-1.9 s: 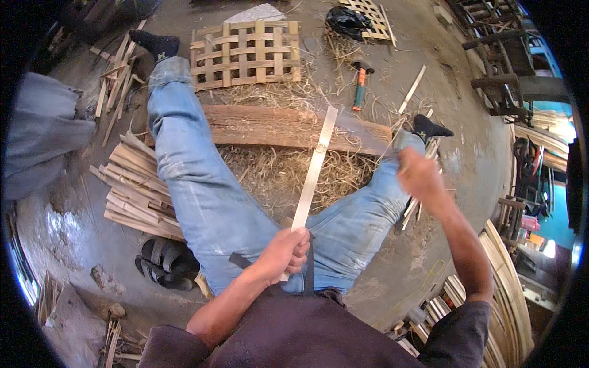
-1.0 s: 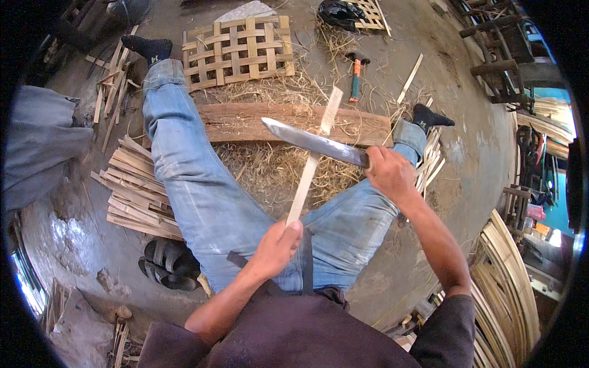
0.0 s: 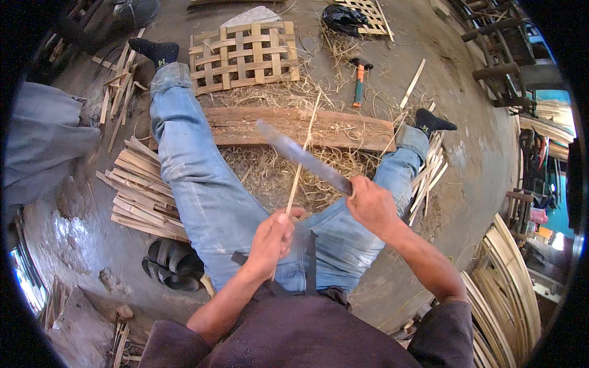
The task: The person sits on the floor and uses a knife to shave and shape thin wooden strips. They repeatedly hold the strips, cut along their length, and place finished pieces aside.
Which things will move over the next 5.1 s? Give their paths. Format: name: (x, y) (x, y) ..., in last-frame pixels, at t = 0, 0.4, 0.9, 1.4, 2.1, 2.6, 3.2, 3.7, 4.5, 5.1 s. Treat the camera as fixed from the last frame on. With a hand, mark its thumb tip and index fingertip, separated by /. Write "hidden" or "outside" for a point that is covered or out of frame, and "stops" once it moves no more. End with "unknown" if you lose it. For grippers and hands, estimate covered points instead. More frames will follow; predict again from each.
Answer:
large knife with wooden handle: (319, 168) (336, 164) (322, 144) (298, 182) (297, 187) (347, 146) (288, 196) (393, 119) (363, 145) (290, 189)
thin bamboo strip: (297, 178) (309, 185) (294, 208) (293, 211) (297, 217) (303, 211) (287, 223) (285, 228) (287, 228) (289, 230)
left hand: (284, 214)/(300, 216) (292, 223)/(312, 231) (299, 196)/(311, 201) (302, 193)/(312, 206) (306, 204)/(312, 218) (308, 200)/(315, 216) (290, 213)/(300, 216) (290, 222)/(302, 222) (294, 225)/(306, 223) (296, 212)/(308, 221)
right hand: (347, 204)/(350, 195) (332, 179)/(340, 171) (316, 189)/(327, 173) (349, 196)/(352, 185) (347, 198)/(348, 190) (380, 159)/(380, 153) (341, 206)/(343, 200) (395, 154)/(399, 149) (350, 173)/(356, 164) (341, 204)/(347, 192)

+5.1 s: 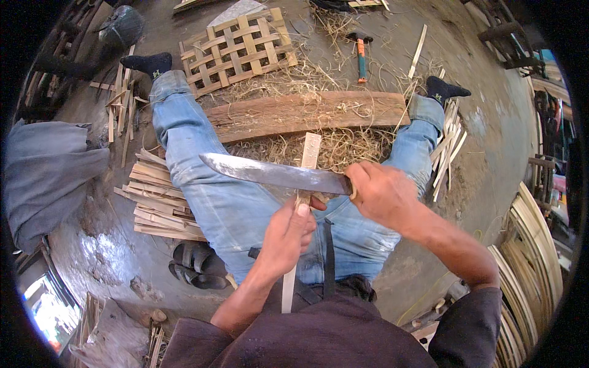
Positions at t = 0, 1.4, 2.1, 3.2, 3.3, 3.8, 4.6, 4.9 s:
large knife with wooden handle: (296, 178) (401, 128) (316, 181) (350, 121) (347, 138) (249, 271) (332, 143) (305, 173)
left hand: (302, 202)/(318, 209) (288, 204)/(305, 204) (301, 209)/(317, 217) (301, 216)/(316, 222) (301, 216)/(316, 221) (292, 213)/(304, 209) (297, 209)/(315, 214) (301, 211)/(317, 217)
right hand: (353, 187)/(356, 175) (402, 148)/(407, 139) (376, 187)/(375, 176) (386, 166)/(387, 160) (389, 162)/(391, 156) (306, 246)/(313, 235) (384, 172)/(386, 161) (365, 188)/(368, 177)

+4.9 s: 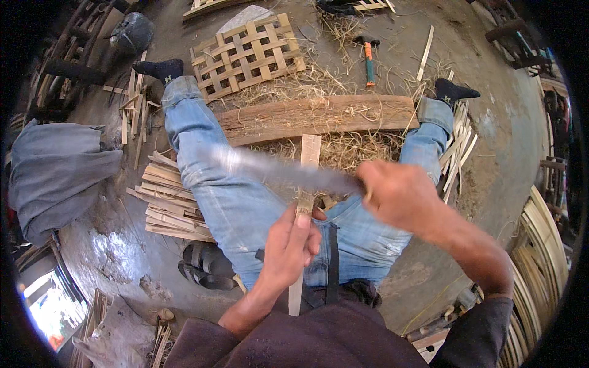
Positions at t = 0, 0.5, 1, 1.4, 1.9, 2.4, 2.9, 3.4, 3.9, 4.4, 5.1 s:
large knife with wooden handle: (308, 177) (310, 175) (344, 105) (316, 167) (331, 166) (280, 268) (325, 170) (326, 136) (310, 197) (322, 170) (316, 199)
left hand: (302, 213)/(319, 219) (299, 205)/(317, 215) (312, 206)/(330, 214) (307, 204)/(323, 214) (306, 204)/(321, 213) (304, 208)/(317, 202) (306, 208)/(317, 205) (308, 205)/(327, 204) (294, 200)/(313, 205) (291, 201)/(314, 208) (288, 199)/(309, 214)
right hand: (368, 191)/(370, 180) (368, 174)/(369, 168) (322, 157)/(329, 138) (370, 177)/(373, 164) (387, 169)/(389, 162) (334, 257)/(336, 250) (370, 194)/(375, 183) (370, 178)/(375, 170) (359, 205)/(359, 192) (376, 183)/(380, 170) (368, 201)/(370, 190)

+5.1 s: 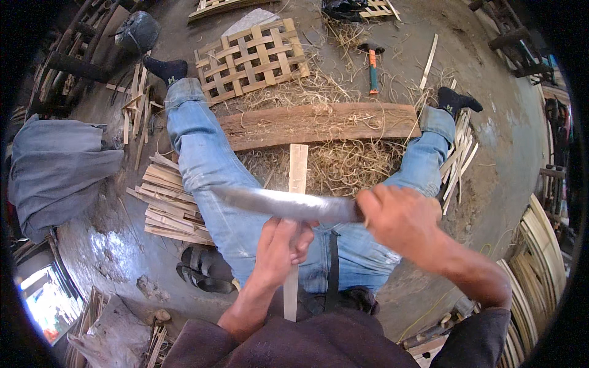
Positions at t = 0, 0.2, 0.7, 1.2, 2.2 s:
large knife with wooden handle: (318, 208) (319, 203) (328, 178) (328, 186) (352, 144)
thin bamboo strip: (294, 232) (294, 232) (301, 232) (304, 235) (308, 234)
left hand: (290, 208)/(311, 222) (289, 207)/(310, 221) (301, 207)/(319, 221) (306, 207)/(322, 220) (316, 210)/(331, 213)
right hand: (369, 211)/(372, 200) (370, 206)/(372, 199) (375, 188)/(378, 184) (380, 194)/(380, 188) (385, 179)/(390, 168)

